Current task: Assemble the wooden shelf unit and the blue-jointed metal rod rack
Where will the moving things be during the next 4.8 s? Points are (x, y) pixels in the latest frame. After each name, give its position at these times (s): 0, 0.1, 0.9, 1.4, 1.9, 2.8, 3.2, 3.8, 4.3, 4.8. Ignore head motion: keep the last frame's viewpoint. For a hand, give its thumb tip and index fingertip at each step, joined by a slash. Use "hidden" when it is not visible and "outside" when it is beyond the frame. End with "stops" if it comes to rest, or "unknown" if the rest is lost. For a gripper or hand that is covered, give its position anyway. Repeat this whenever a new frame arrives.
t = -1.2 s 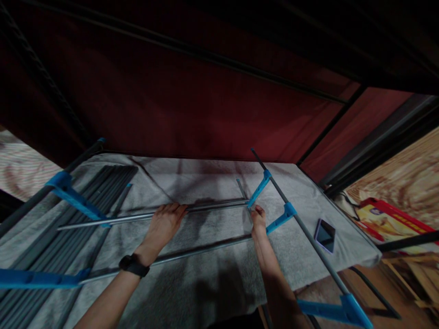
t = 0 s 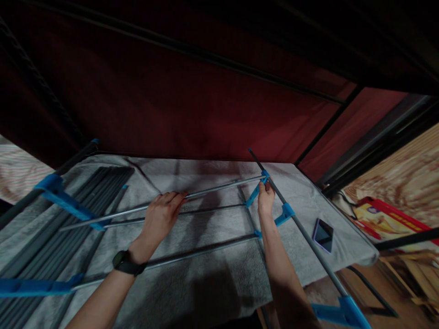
metal rack frame with blue joints: (177, 258) (177, 258) (181, 256) (186, 257) (179, 262) (179, 266) (176, 266) (176, 266) stops
gray metal rod: (175, 199) (172, 199) (168, 186) (174, 189) (177, 191) (188, 189) (190, 186) (190, 187) stops
left hand: (184, 204)/(187, 196) (184, 203)/(186, 195) (182, 191)/(187, 184) (187, 190)/(189, 186) (187, 193)/(190, 188) (76, 189)/(72, 185) (74, 188)/(67, 185) (75, 189)/(70, 183) (82, 187)/(73, 183) (83, 187)/(77, 183)
right hand: (261, 184)/(262, 177) (261, 184)/(263, 176) (260, 184)/(261, 179) (261, 184)/(261, 181) (235, 199)/(234, 186) (217, 191)/(205, 184) (216, 189)/(206, 182) (215, 190)/(206, 183) (213, 190)/(205, 184) (230, 198)/(227, 188)

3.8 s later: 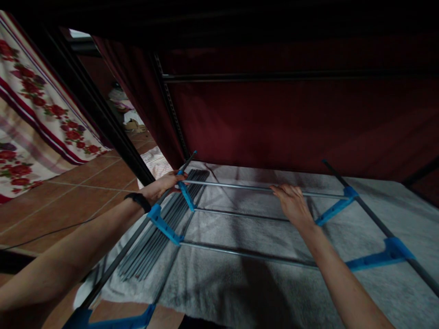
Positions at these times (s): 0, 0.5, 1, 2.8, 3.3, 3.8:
gray metal rod: (257, 188) (257, 188) (258, 187) (241, 188) (250, 184) (256, 183)
right hand: (278, 195)/(269, 188) (277, 195)/(268, 188) (297, 206)/(293, 195) (340, 199)/(348, 188) (332, 203)/(341, 193) (317, 226)/(322, 216)

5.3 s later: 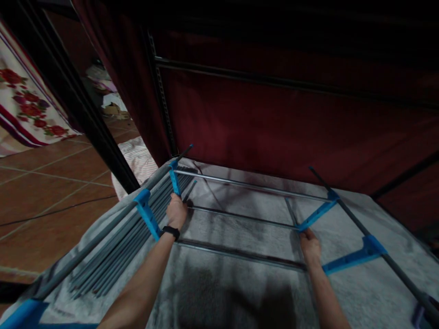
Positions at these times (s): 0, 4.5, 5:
right hand: (302, 234)/(300, 228) (244, 281)/(233, 275) (245, 281)/(233, 274)

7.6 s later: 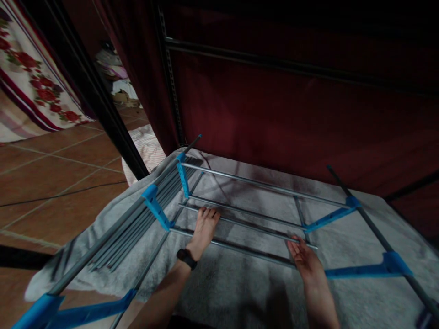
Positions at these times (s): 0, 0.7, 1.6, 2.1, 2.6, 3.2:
left hand: (212, 220)/(220, 219) (206, 221)/(208, 215) (204, 219)/(206, 211) (198, 209)/(198, 206) (184, 204)/(183, 206) (189, 204)/(185, 210)

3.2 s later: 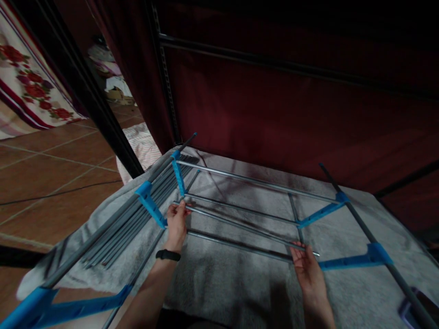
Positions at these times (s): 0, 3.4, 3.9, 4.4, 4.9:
gray metal rod: (239, 225) (231, 209) (231, 209) (232, 204) (238, 203)
right hand: (306, 247)/(304, 246) (297, 214)/(299, 218) (296, 212)/(299, 216) (297, 212)/(300, 216) (296, 217)/(298, 218)

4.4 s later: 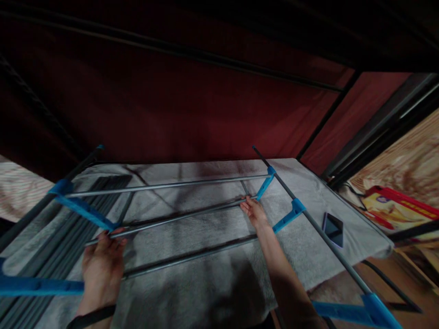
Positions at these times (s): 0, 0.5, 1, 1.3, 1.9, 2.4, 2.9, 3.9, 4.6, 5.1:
metal rack frame with blue joints: (195, 255) (195, 255) (195, 255) (195, 255) (195, 255) (191, 260) (185, 260) (186, 257) (182, 258) (179, 259)
gray metal rod: (182, 218) (189, 214) (191, 214) (190, 215) (191, 216) (193, 213) (193, 213) (190, 209) (194, 209) (192, 211)
left hand: (112, 233)/(113, 236) (109, 225)/(110, 228) (113, 227)/(113, 231) (115, 229)/(116, 234) (112, 233)/(113, 237) (86, 234)/(97, 230) (69, 223)/(99, 216) (79, 216)/(94, 218) unknown
right hand: (247, 197)/(250, 200) (248, 201)/(250, 202) (247, 202)/(250, 204) (240, 206)/(243, 206) (235, 207)/(239, 207) (235, 206)/(239, 207) (235, 206)/(239, 207) (191, 215)/(188, 213) (189, 215)/(190, 214) (174, 219)/(168, 214)

